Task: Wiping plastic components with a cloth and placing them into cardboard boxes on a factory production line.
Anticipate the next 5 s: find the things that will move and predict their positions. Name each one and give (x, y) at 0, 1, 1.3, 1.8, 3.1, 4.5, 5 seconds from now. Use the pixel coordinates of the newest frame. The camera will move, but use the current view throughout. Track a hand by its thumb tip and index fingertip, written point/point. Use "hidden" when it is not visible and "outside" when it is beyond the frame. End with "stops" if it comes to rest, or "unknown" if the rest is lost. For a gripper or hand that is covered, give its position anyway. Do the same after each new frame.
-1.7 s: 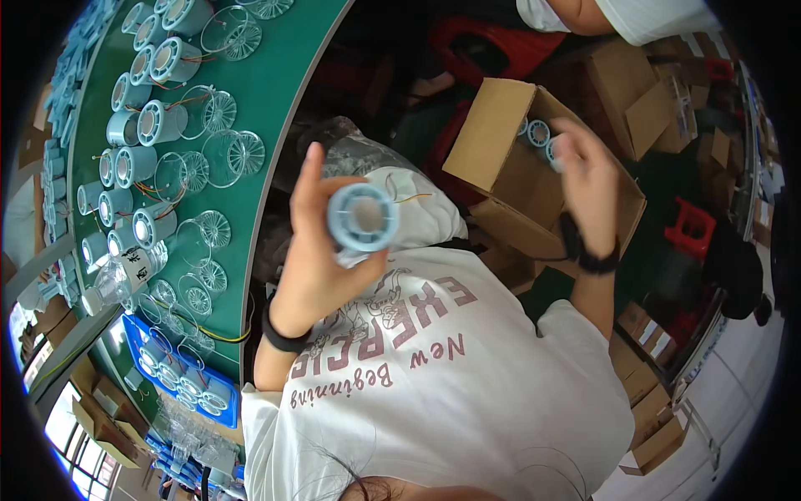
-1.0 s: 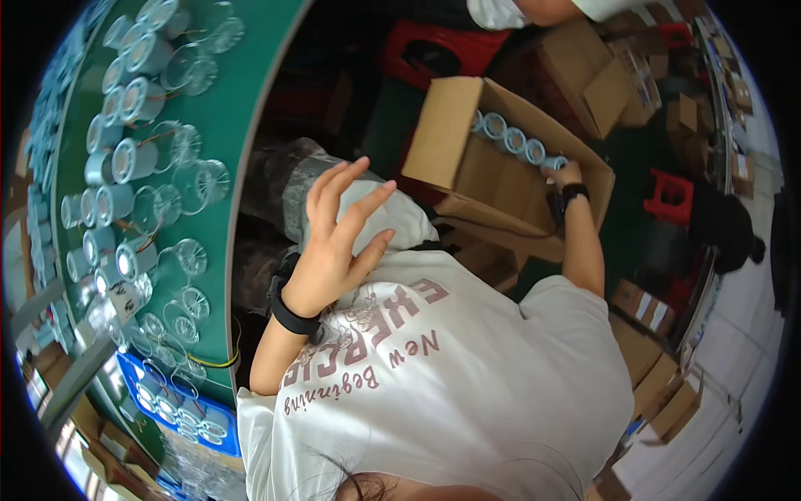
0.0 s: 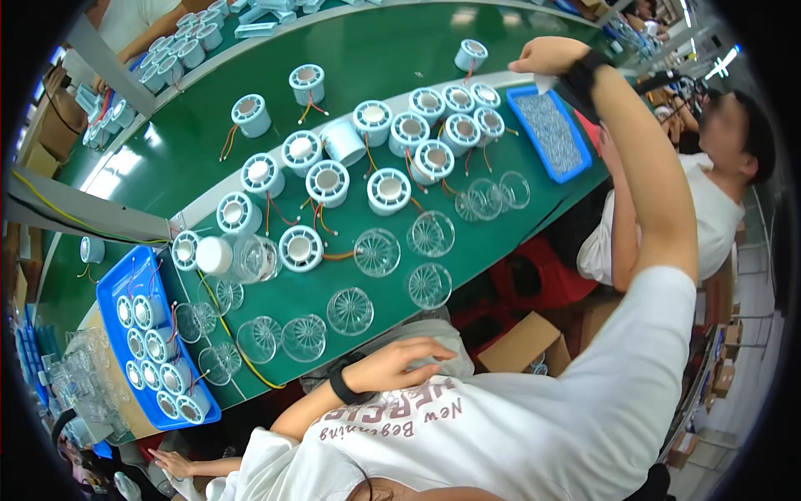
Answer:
light blue fan housing: (307, 84) (307, 84) hidden hidden (436, 54) (300, 336) (397, 365)
light blue fan housing: (250, 115) (250, 115) (250, 115) (250, 115) (250, 115) (412, 38) (381, 325)
white wiping cloth: (544, 83) hidden hidden hidden hidden hidden (419, 297)
pair of clear plastic covers: (431, 259) (433, 228) (450, 230) (171, 448) hidden hidden hidden
pair of clear plastic covers: (496, 195) (490, 192) (495, 120) (94, 339) hidden hidden hidden
left hand: (435, 373)/(452, 357) (436, 271)/(435, 258) (462, 275)/(458, 271) (172, 452)/(162, 451) (144, 405)/(134, 403) (247, 363)/(261, 296) (327, 380)/(389, 343)
right hand: (510, 67)/(531, 62) (505, 175)/(514, 173) (528, 107)/(533, 93) (64, 326)/(65, 311) (431, 56)/(427, 33) (418, 54)/(410, 25) (427, 323)/(325, 341)

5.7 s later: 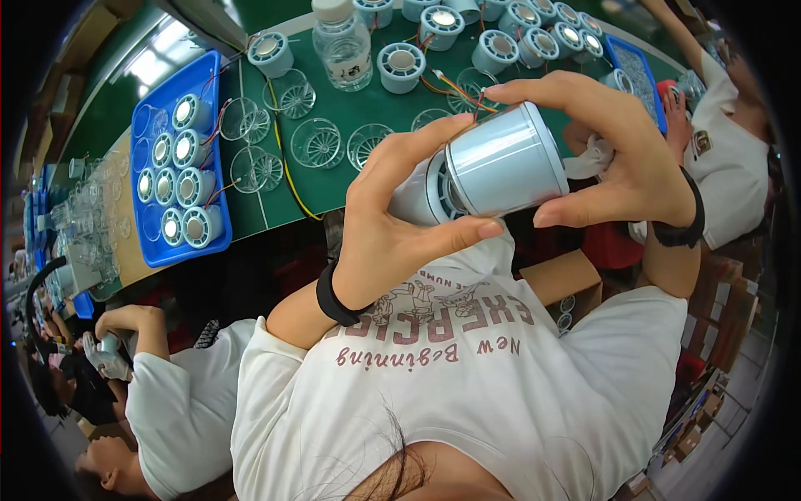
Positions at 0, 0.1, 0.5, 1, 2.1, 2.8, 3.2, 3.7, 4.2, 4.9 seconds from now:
light blue fan housing: (423, 193) (432, 194) (510, 226) (546, 250) (564, 279) hidden hidden hidden hidden hidden
light blue fan housing: (506, 160) (512, 169) (628, 330) (555, 364) hidden hidden (578, 359) hidden hidden hidden
white wiping cloth: (587, 160) (590, 172) hidden hidden (582, 310) hidden hidden hidden hidden hidden
pair of clear plastic covers: (452, 114) (452, 114) (452, 114) (452, 114) (452, 114) (452, 114) (464, 104) (353, 64) (226, 85) (170, 107)
left hand: (490, 235)/(452, 120) (496, 240)/(465, 127) (513, 242)/(507, 165) (561, 260)/(550, 199) (522, 283)/(563, 248) (429, 189)/(460, 161) (449, 108)/(463, 102) (350, 103)/(355, 91) (160, 121)/(153, 123) (146, 101)/(145, 101)
right hand: (548, 214)/(504, 102) (562, 221)/(536, 118) (619, 339)/(642, 326) (547, 359)/(554, 365) (555, 306)/(585, 269) (555, 299)/(563, 297) (622, 227)/(628, 223) (612, 128)/(614, 115) (527, 18)/(530, 13) outside

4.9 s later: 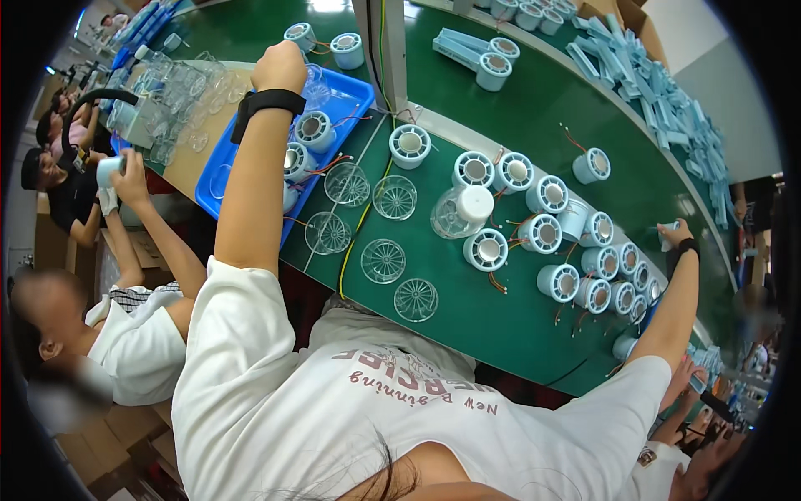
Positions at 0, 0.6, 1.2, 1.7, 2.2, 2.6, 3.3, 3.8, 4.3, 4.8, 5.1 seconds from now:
light blue fan housing: (670, 235) (641, 196) (475, 280) (448, 247) (450, 272) (462, 318) (489, 327) (570, 360) (607, 359) stops
light blue fan housing: (592, 165) (592, 165) (592, 165) (638, 193) (585, 279) (560, 324) (618, 367) (619, 376) hidden hidden hidden
light blue fan housing: hidden hidden hidden hidden (572, 187) (572, 187) (572, 187) (572, 187) (572, 187) (572, 187) (581, 167)
left hand: (296, 64)/(296, 62) (403, 144)/(381, 67) (446, 314)/(468, 242) (435, 298)/(466, 226) (434, 320)/(490, 228) (431, 383)/(509, 265) (471, 378)/(503, 309) (455, 369)/(510, 327) (400, 305)/(405, 267) (402, 278)/(391, 274) (400, 273)/(390, 268)
right hand: (659, 226)/(676, 216) (636, 225)/(645, 170) (626, 163)/(636, 142) (627, 204)/(641, 179) (576, 314)/(601, 279) (568, 352)/(575, 345) (605, 368)/(632, 374) (547, 366)/(592, 353) (600, 348)/(628, 362) (661, 290)/(673, 289) (583, 169)/(590, 137)

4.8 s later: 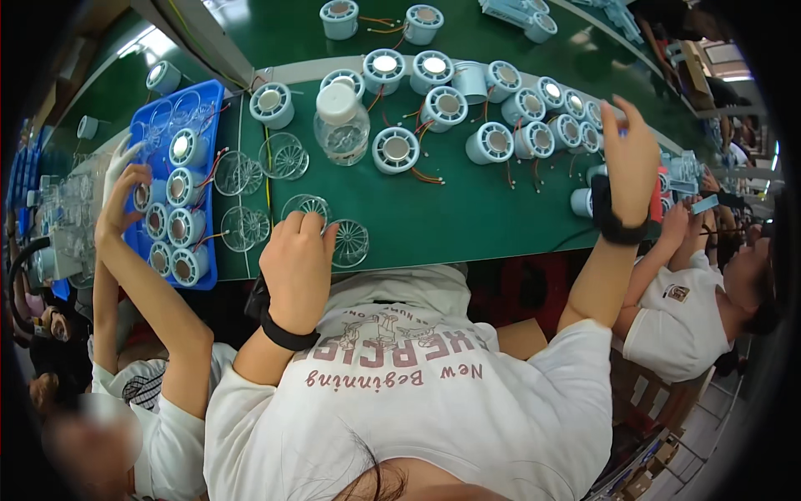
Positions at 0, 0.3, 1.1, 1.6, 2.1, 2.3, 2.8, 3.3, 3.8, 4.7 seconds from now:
light blue fan housing: (423, 24) (432, 18) (416, 197) (442, 240) (566, 196) (582, 173) stops
light blue fan housing: (339, 19) (339, 19) (339, 19) (339, 19) (339, 19) (339, 19) (339, 19) (507, 22) (470, 213) (560, 209)
white wiping cloth: hidden hidden (526, 180) (529, 210) hidden hidden hidden hidden (544, 196) hidden
left hand: (332, 229)/(319, 230) (328, 225)/(314, 226) (402, 234)/(387, 175) (395, 270)/(408, 203) outside/(311, 448) unknown
right hand: (600, 105)/(614, 102) (454, 33)/(446, 3) (476, 236)/(431, 114) (482, 257)/(431, 164) (545, 215)/(565, 176) (570, 172)/(593, 167) (572, 108)/(596, 96) (513, 50)/(498, 15) (514, 232)/(465, 154) (531, 216)/(555, 186)

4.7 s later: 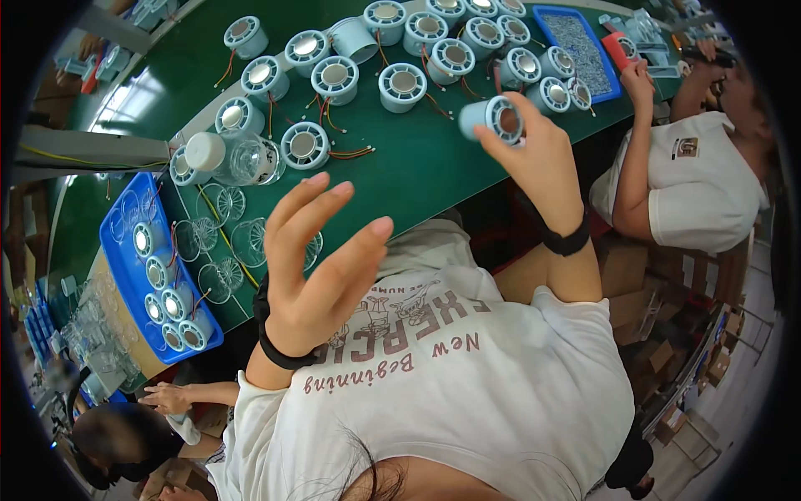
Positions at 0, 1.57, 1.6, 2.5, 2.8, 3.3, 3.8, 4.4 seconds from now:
light blue fan housing: (491, 121) hidden hidden (514, 106) stops
light blue fan housing: (245, 36) (345, 170) (361, 181) (398, 240) (393, 293) (417, 218) (428, 196) (410, 187)
white wiping cloth: hidden (433, 129) (443, 144) (470, 183) (461, 198) (470, 206) (466, 203) (461, 200)
left hand: (366, 245)/(378, 226) (335, 230)/(282, 181) (348, 232)/(296, 178) (387, 308)/(319, 188) (386, 318)/(395, 230) (428, 199)/(440, 191) (411, 172)/(437, 166) (412, 180)/(432, 166)
right hand: (474, 142)/(490, 97) (387, 176)/(331, 83) (394, 191)/(343, 100) (455, 242)/(367, 179) (461, 254)/(390, 196) (467, 212)/(465, 199) (440, 217)/(445, 188) (434, 208)/(445, 169)

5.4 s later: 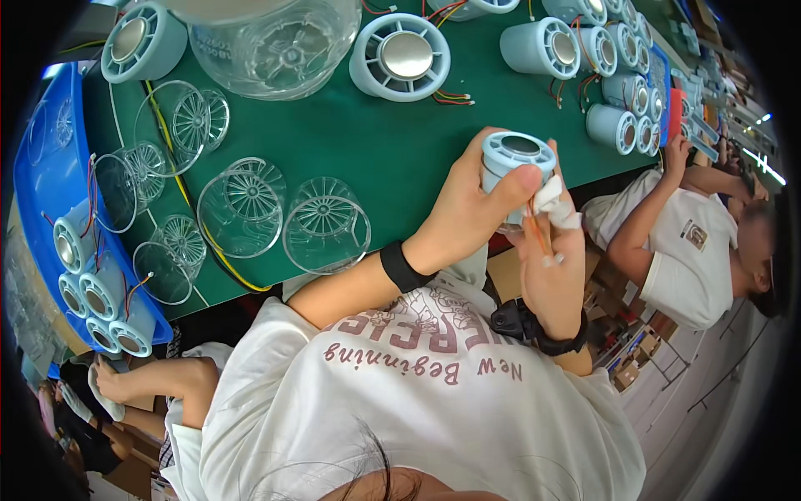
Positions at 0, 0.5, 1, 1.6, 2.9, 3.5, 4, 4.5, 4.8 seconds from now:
light blue fan housing: (517, 172) (515, 275) (587, 273) (423, 147) stops
light blue fan housing: hidden hidden hidden hidden hidden (711, 275) (651, 133) (702, 141) (702, 141)
white wiping cloth: (556, 203) (555, 273) (649, 275) (583, 166) (739, 224) (669, 205) hidden hidden hidden
clear plastic cover: hidden hidden (400, 302) (22, 279) (46, 192) stops
left hand: (541, 168)/(526, 144) (528, 286)/(522, 229) (448, 341)/(390, 340) unknown
right hand: (541, 203)/(546, 158) (525, 288)/(533, 223) (532, 304)/(606, 186) (539, 154)/(559, 82) (708, 313)/(674, 109) (627, 240)/(644, 125) (603, 124)/(610, 75) unknown

